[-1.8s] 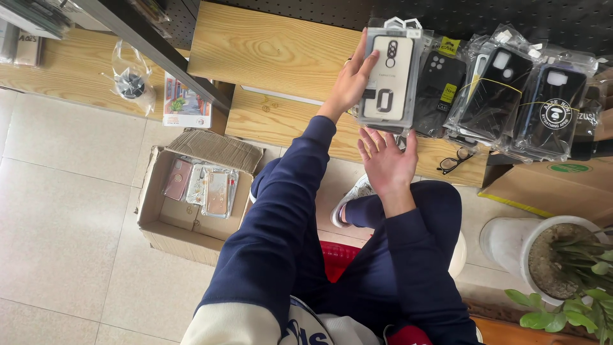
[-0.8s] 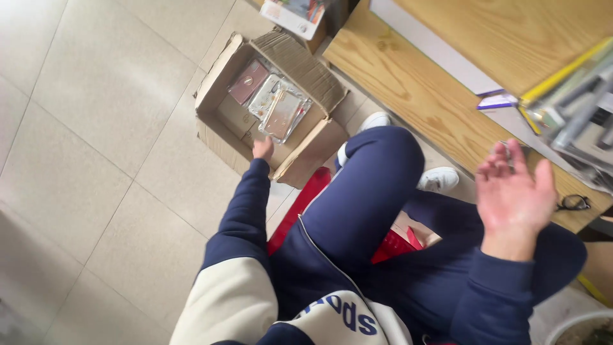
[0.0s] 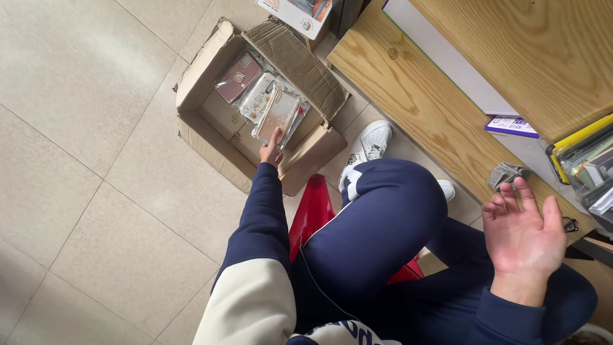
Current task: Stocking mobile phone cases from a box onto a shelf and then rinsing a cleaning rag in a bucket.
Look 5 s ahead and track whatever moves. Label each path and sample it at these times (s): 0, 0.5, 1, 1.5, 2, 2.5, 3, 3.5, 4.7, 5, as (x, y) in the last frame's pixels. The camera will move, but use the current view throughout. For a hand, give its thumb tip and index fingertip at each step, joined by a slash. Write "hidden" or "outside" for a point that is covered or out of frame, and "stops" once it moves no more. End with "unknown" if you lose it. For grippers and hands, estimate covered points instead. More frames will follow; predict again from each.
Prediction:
stack of packaged rose-gold glitter phone cases: (279, 116) (279, 117) (265, 139) (447, 65) (611, 69) (546, 76) stops
left hand: (276, 127)/(277, 139) (273, 128)/(277, 133) (259, 141)/(257, 143) (404, 74)/(388, 58) (573, 76)/(529, 77) (527, 131)/(467, 130) (257, 133)/(258, 141) (251, 113)/(245, 121) (249, 102)/(236, 113) (248, 100)/(233, 106)
right hand: (555, 198)/(524, 180) (558, 194)/(526, 177) (554, 189)/(527, 177) (545, 174)/(520, 162) (551, 173)/(525, 161) (541, 187)/(518, 176) (484, 219)/(464, 173) (373, 232)/(394, 157) (372, 226)/(392, 149) (374, 226)/(394, 149)

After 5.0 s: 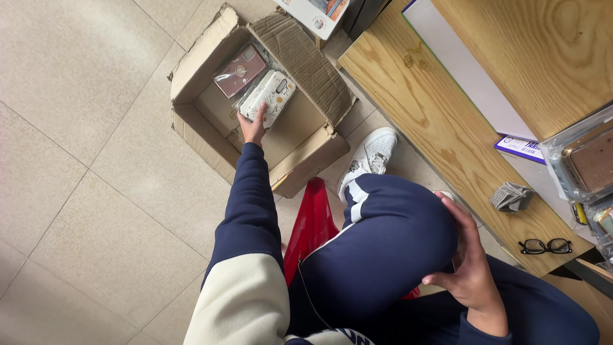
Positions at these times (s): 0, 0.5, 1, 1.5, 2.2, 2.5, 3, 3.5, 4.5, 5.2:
stack of packaged white daisy phone cases: (267, 98) (254, 107) (485, 69) (577, 89) stops
packaged pink phone cases with ring holder: (240, 71) (240, 71) (240, 71) (240, 71) (253, 63) (258, 65) (254, 62) (302, 95) outside outside
grey cleaning rag: (511, 197) (511, 197) (511, 197) (511, 197) (511, 197) (511, 197) (511, 197) (511, 197) (511, 197) (500, 224)
left hand: (263, 106)/(243, 109) (248, 119)/(225, 112) (477, 88)/(431, 57) (466, 99)/(444, 54) (238, 81)/(231, 85) (245, 77)/(250, 87) (242, 73)/(245, 75) (277, 95)/(272, 89) (559, 221)/(555, 196) (462, 231)/(488, 232)
right hand: (419, 288)/(442, 201) (412, 277)/(446, 200) (417, 264)/(453, 203) (427, 278)/(456, 214) (423, 280)/(449, 201) (424, 278)/(446, 197) (409, 268)/(432, 190) (407, 257)/(444, 192) (505, 287)/(511, 257) (471, 194)/(484, 200)

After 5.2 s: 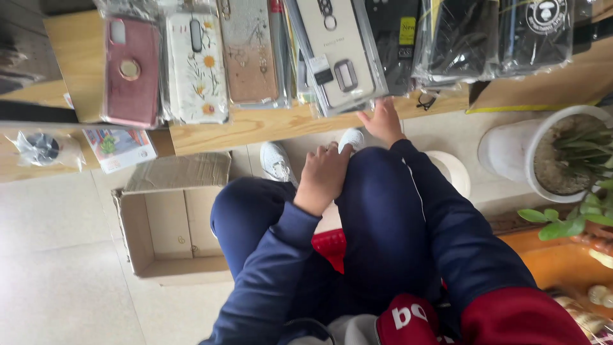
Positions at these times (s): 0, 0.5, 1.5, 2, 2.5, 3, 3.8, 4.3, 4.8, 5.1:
grey cleaning rag: (383, 114) (405, 127) (421, 189) (412, 186) (399, 187) (389, 188) (419, 191) (430, 196) (422, 196) (424, 197)
left hand: (331, 171)/(345, 149) (333, 172)/(348, 152) (344, 203)/(347, 184) (344, 204)/(350, 185) (344, 204)/(350, 185) (344, 203)/(348, 183) (342, 205)/(348, 184) (337, 204)/(341, 185) (331, 201)/(332, 187) (330, 202)/(332, 188)
right hand: (359, 115)/(374, 105) (397, 124)/(403, 118) (396, 198)/(401, 186) (395, 196)/(396, 181) (383, 190)/(405, 181) (376, 183)/(382, 184) (405, 187)/(410, 186) (421, 183)/(414, 195) stops

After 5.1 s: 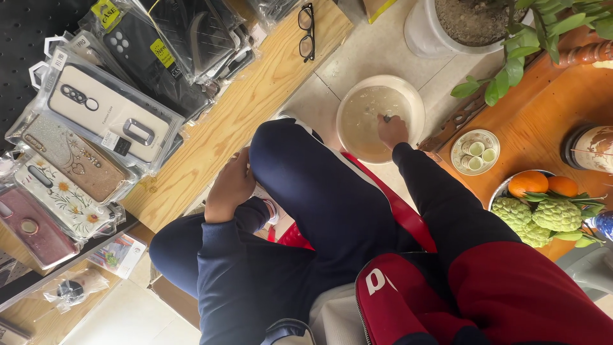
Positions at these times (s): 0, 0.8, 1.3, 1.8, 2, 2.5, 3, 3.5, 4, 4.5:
grey cleaning rag: (387, 120) (387, 129) (396, 124) (397, 110) (394, 110) (391, 112) (400, 108) (402, 107) (405, 112) (405, 113)
left hand: (253, 161)/(257, 152) (307, 105)/(310, 79) (396, 125)/(389, 108) (386, 99)/(382, 95) (375, 106)/(372, 106) (368, 110)/(365, 107) (408, 130)/(398, 99) (405, 108)/(398, 97) (397, 118)/(403, 105) (390, 130)/(401, 91)
right hand: (378, 113)/(386, 125) (387, 124)/(392, 124) (400, 118)/(405, 116) (411, 113)/(410, 108) (410, 112)/(411, 110) (415, 108)/(418, 106) (408, 113)/(414, 112) (405, 116)/(413, 107) (415, 108)/(405, 98) (409, 113)/(405, 103)

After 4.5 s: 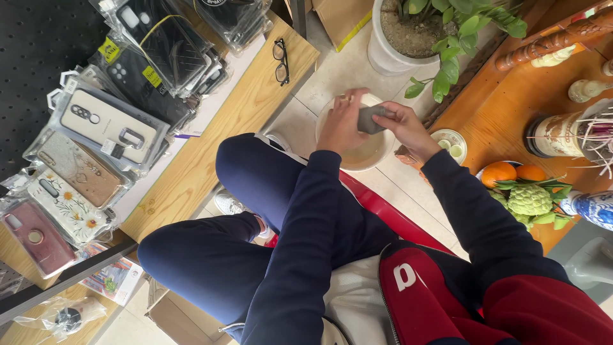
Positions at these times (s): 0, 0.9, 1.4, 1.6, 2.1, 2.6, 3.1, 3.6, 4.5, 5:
grey cleaning rag: (372, 119) (383, 153) (370, 140) (369, 139) (373, 134) (382, 131) (393, 158) hidden hidden (373, 135)
left hand: (362, 136)/(366, 100) (371, 130)/(375, 130) (363, 145)/(359, 140) (370, 145)/(360, 146) (368, 124)/(364, 143) (378, 135)/(375, 136) (386, 137)/(381, 138) (379, 126)/(369, 137) (367, 118)/(367, 136) (366, 122)/(361, 139)
right hand: (375, 118)/(370, 111) (372, 153)/(364, 143) (368, 151)/(364, 130) (373, 150)/(367, 129) (372, 145)/(368, 120) (391, 153)/(368, 124) (378, 161)/(379, 162) (371, 142)/(373, 138) (372, 125)/(371, 114) (365, 153)/(355, 118)

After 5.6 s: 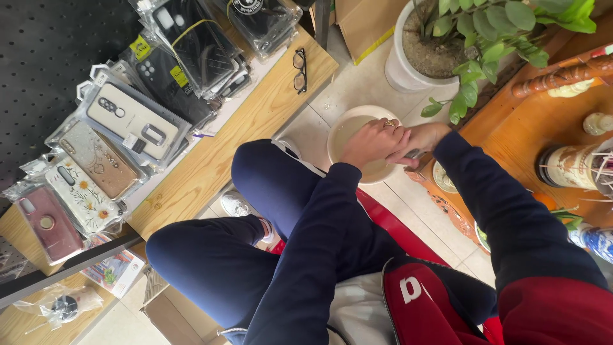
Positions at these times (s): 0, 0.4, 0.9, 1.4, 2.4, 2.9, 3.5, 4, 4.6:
grey cleaning rag: (411, 153) hidden hidden hidden hidden hidden (398, 142) (414, 164) hidden
left hand: (401, 130)/(393, 135) (386, 129)/(381, 134) (387, 127)/(381, 142) (383, 130)/(382, 147) (398, 134)/(393, 141) (394, 129)/(385, 146) (395, 127)/(383, 142) (405, 136)/(402, 138) (387, 132)/(379, 145)
right hand: (392, 161)/(405, 161) (385, 140)/(381, 128) (394, 135)/(391, 123) (395, 137)/(388, 120) (396, 148)/(397, 152) (395, 143)/(395, 125) (391, 151)/(390, 128) (397, 168)/(395, 165) (383, 142)/(381, 126)

